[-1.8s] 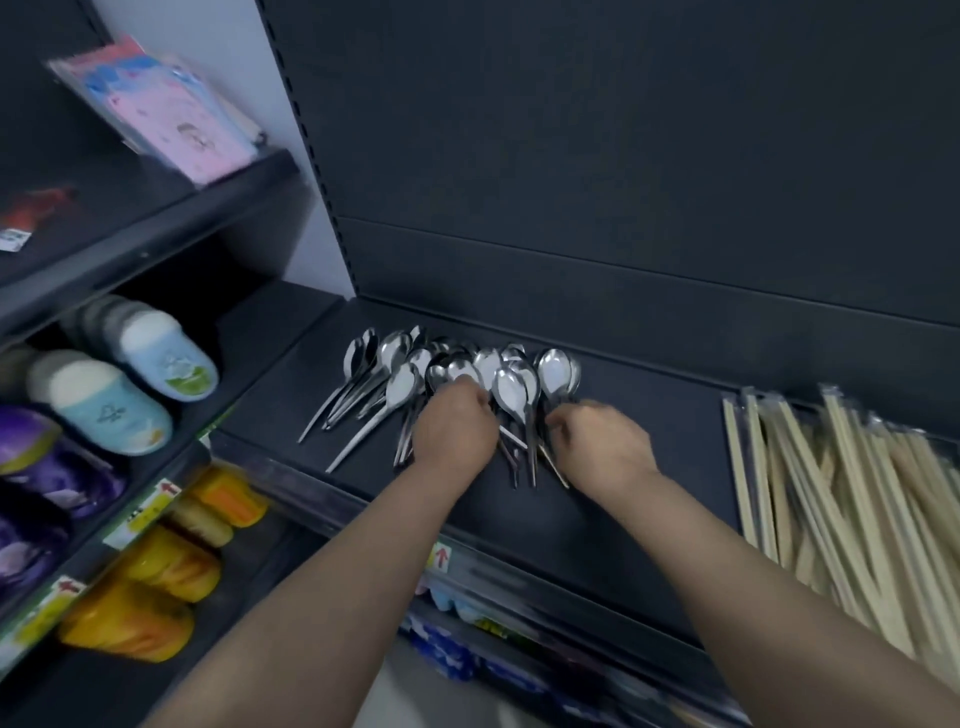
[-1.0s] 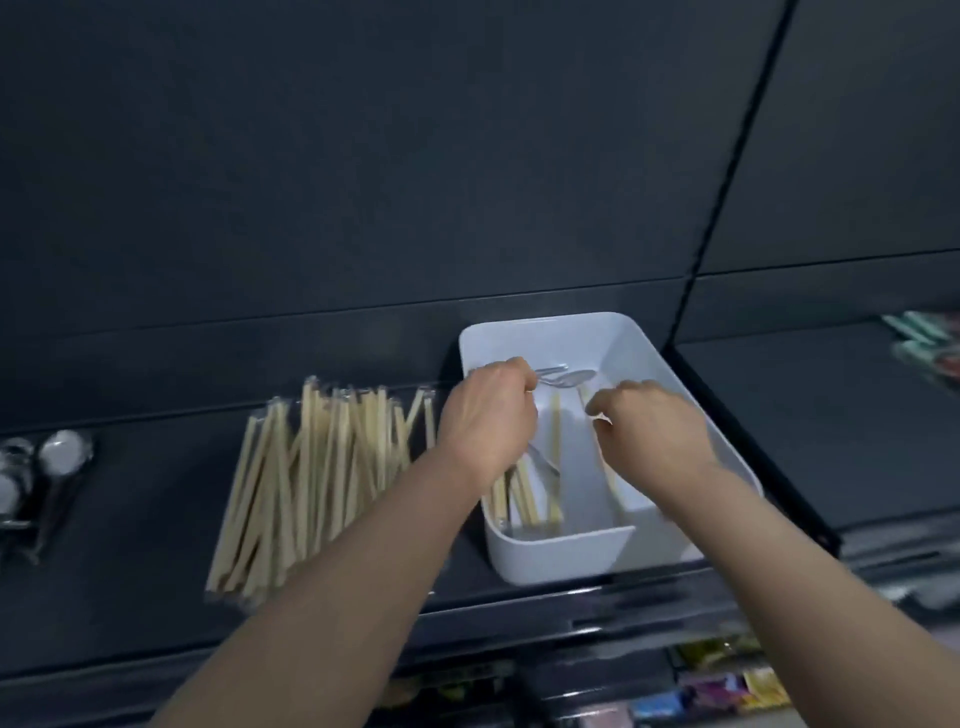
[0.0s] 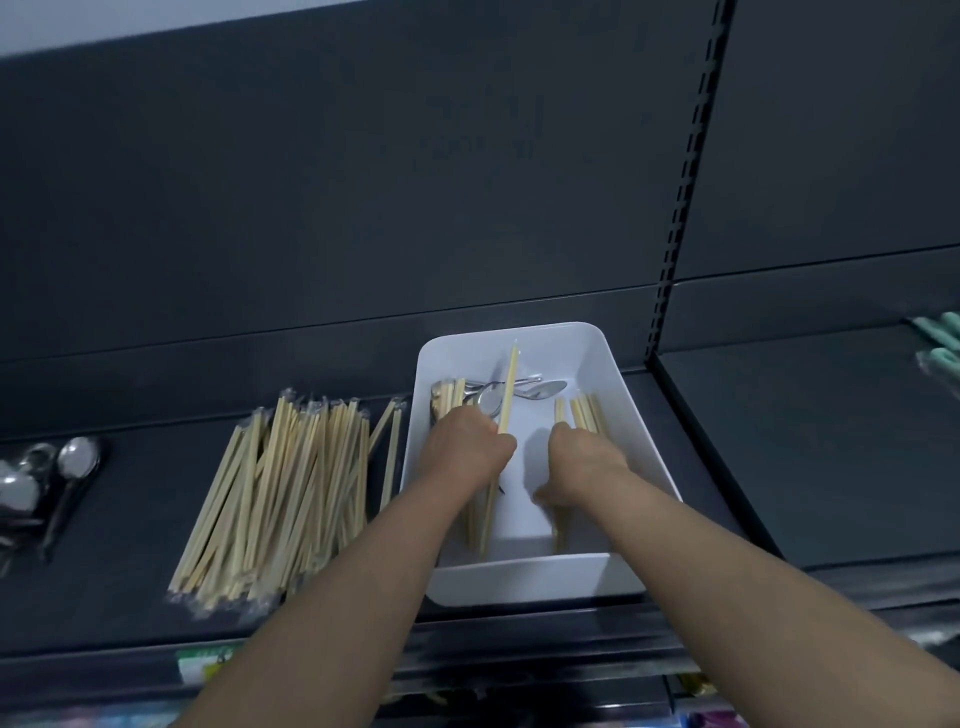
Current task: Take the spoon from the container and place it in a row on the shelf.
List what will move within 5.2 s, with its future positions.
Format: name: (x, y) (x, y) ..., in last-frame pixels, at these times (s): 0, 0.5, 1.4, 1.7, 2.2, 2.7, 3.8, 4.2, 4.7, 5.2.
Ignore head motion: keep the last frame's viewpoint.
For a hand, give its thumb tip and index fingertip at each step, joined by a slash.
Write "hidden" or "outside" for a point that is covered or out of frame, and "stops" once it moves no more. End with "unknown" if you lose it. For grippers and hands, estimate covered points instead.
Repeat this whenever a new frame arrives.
wrapped wooden chopsticks: (499, 443) (501, 448) (267, 438) (224, 497) hidden hidden hidden hidden hidden hidden
wrapped wooden chopsticks: (559, 468) (575, 471) (358, 427) (352, 471) hidden hidden hidden hidden hidden hidden
wrapped wooden chopsticks: (449, 413) (449, 413) (449, 413) (449, 413) (449, 413) (449, 413) (461, 408) (323, 412) (273, 477) (285, 467)
wrapped wooden chopsticks: hidden hidden hidden hidden hidden hidden (451, 459) (376, 414) (319, 489) hidden
left hand: (498, 443)/(496, 450) (497, 445)/(498, 450) (254, 435)/(262, 424) (204, 475)/(216, 463) (317, 403)/(336, 397) (442, 424)/(463, 417) (467, 402)/(461, 403) (339, 401)/(324, 418) (254, 442)/(274, 446) (446, 417)/(458, 424)
right hand: (541, 488)/(560, 450) (586, 470)/(583, 450) (276, 436)/(282, 430) (271, 466)/(279, 462) (357, 417)/(354, 412) (574, 438)/(550, 423) (445, 451)/(449, 465) (372, 420)/(377, 420) (337, 451)/(331, 446) (554, 446)/(540, 436)

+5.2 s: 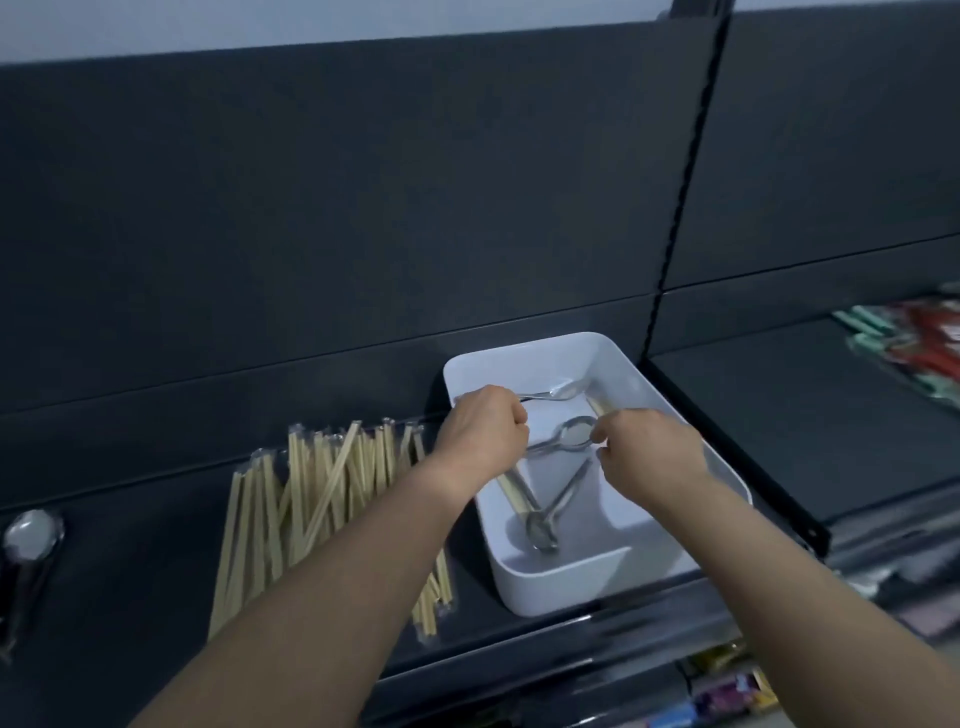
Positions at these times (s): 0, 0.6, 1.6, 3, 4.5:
metal spoon: (557, 509) (569, 508) (607, 402) outside hidden
metal spoon: (561, 438) (561, 438) (514, 434) outside hidden
left hand: (506, 428)/(523, 432) (504, 429)/(517, 438) (520, 461)/(507, 450) outside (516, 462)/(524, 460)
right hand: (615, 442)/(593, 437) (582, 495)/(571, 474) (601, 432)/(605, 418) (25, 601)/(39, 598) (616, 432)/(598, 432)

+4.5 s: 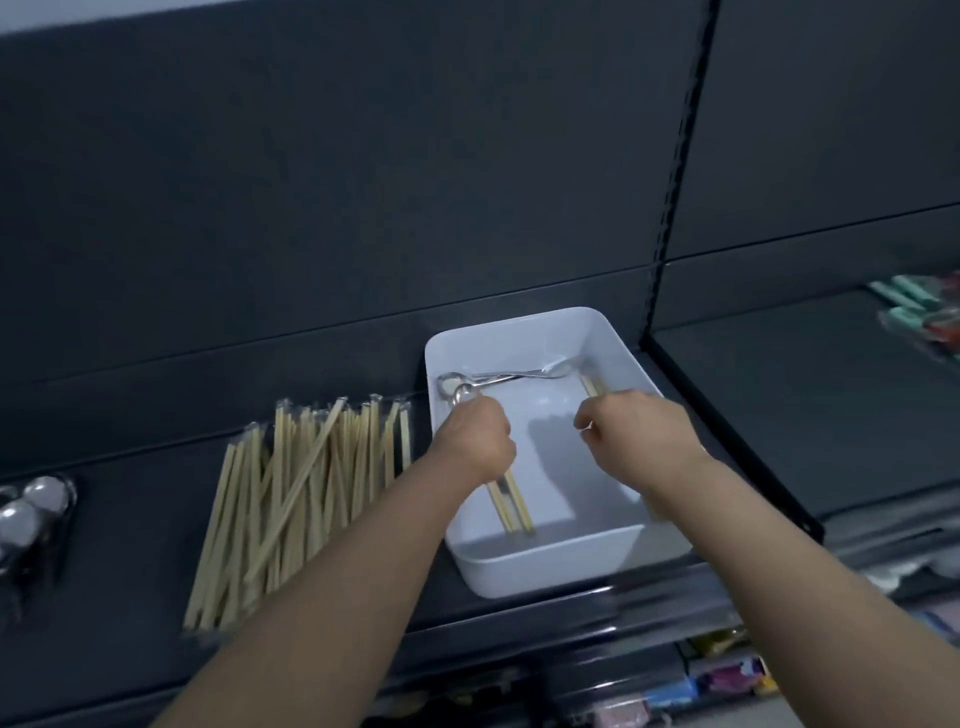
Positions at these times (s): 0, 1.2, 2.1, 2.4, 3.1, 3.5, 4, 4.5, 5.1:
metal spoon: (470, 408) (471, 362) (156, 445) outside outside hidden hidden hidden hidden
metal spoon: (525, 374) (529, 421) (265, 412) (92, 516) (82, 516) hidden hidden hidden hidden
wrapped wooden chopsticks: (502, 488) (502, 488) (502, 488) (502, 488) (502, 488) (502, 488) (502, 488) (502, 488) (528, 411)
wrapped wooden chopsticks: (605, 413) (605, 413) (605, 413) (605, 413) (605, 413) (605, 413) (605, 413) (605, 413) (606, 456)
left hand: (487, 443)/(490, 443) (465, 401)/(464, 390) (187, 469)/(200, 470) outside outside (6, 530)/(30, 521) (386, 416)/(404, 407) (514, 455)/(498, 445) (539, 430)/(514, 445)
right hand: (591, 414)/(575, 413) (525, 403)/(524, 399) (278, 400)/(240, 398) (74, 513)/(46, 518) (9, 551)/(32, 541) (64, 524)/(97, 511) (444, 419)/(439, 424) (597, 430)/(574, 428) (607, 447)/(601, 410)

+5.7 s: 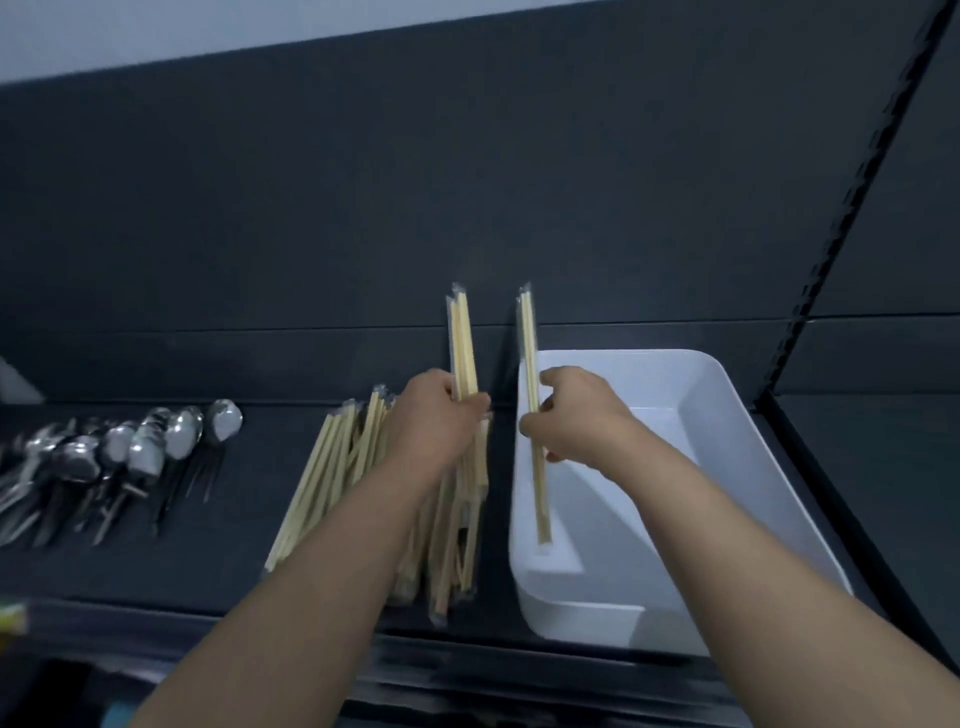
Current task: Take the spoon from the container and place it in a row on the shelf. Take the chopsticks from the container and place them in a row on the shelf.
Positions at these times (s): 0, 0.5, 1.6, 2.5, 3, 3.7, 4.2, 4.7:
white plastic tray: (660, 495) (660, 495) (733, 448) (789, 395) stops
large pile of wrapped chopsticks: (382, 503) (382, 503) (382, 503) (382, 503) (394, 504) (479, 498) (581, 510) (589, 516)
wrapped wooden chopsticks: (466, 390) (346, 471) hidden hidden hidden hidden hidden hidden
wrapped wooden chopsticks: (533, 413) (396, 471) hidden hidden hidden hidden hidden hidden
left hand: (484, 389)/(470, 402) (340, 447)/(331, 463) (596, 453)/(613, 475) (593, 446)/(597, 461) (352, 438)/(347, 433) (459, 468)/(430, 437) (556, 464)/(529, 459) (563, 482)/(550, 483)
right hand: (533, 418)/(534, 398) (404, 442)/(408, 431) (713, 489)/(716, 505) (686, 449)/(676, 449) (438, 474)/(447, 467) (480, 501)/(516, 453) (605, 504)/(631, 460) (603, 509)/(610, 473)

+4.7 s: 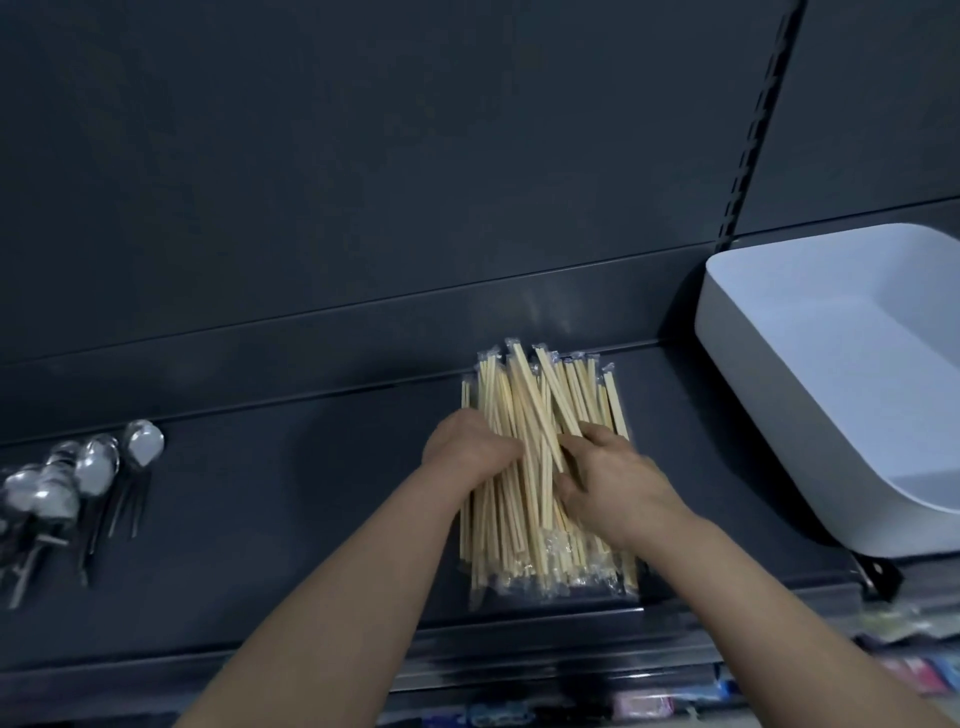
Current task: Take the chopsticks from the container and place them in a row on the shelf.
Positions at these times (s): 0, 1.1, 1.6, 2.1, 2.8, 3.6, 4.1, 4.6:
bundle of wrapped chopsticks: hidden (347, 397) (354, 389) (345, 478) (361, 460) (357, 424) (360, 415) (351, 417)
left hand: (515, 446)/(502, 449) (340, 415)/(331, 393) (336, 391)/(331, 382) (299, 498)/(269, 415) (322, 468)/(311, 419) (308, 434)/(310, 396) (294, 432)/(308, 388) (299, 441)/(314, 402)
right hand: (555, 468)/(560, 429) (307, 468)/(311, 446) (329, 477)/(337, 453) (343, 494)/(348, 449) (349, 463)/(359, 409) (349, 427)/(363, 395) (377, 438)/(363, 416) (388, 439)/(371, 419)

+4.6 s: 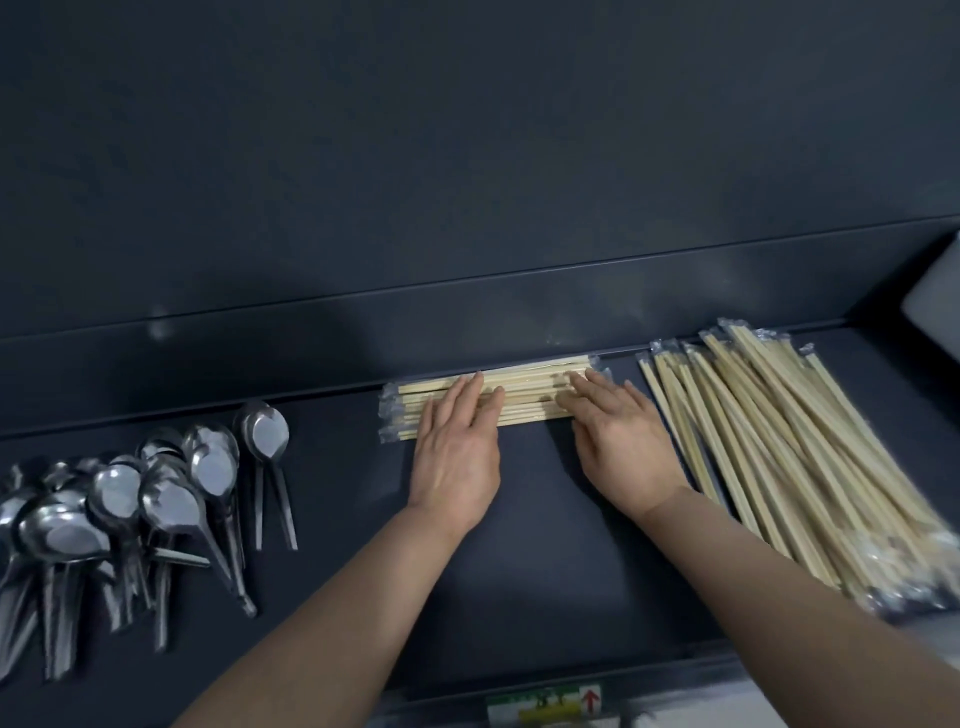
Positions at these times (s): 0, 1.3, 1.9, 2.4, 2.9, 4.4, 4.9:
bundle of wrapped chopsticks: hidden (892, 439) (879, 405) (719, 346) (651, 392) (520, 455) (513, 447)
left hand: (481, 428)/(495, 382) (731, 421)/(707, 414) (885, 320)/(837, 334) (776, 313)/(763, 280) (720, 384)/(694, 368) (469, 471)/(466, 421) (519, 493)/(481, 420)
right hand: (586, 427)/(563, 403) (872, 432)/(880, 426) (878, 421)/(861, 388) (672, 417)/(652, 390) (617, 470)/(609, 418) (582, 455)/(560, 408) (560, 480)/(572, 411)

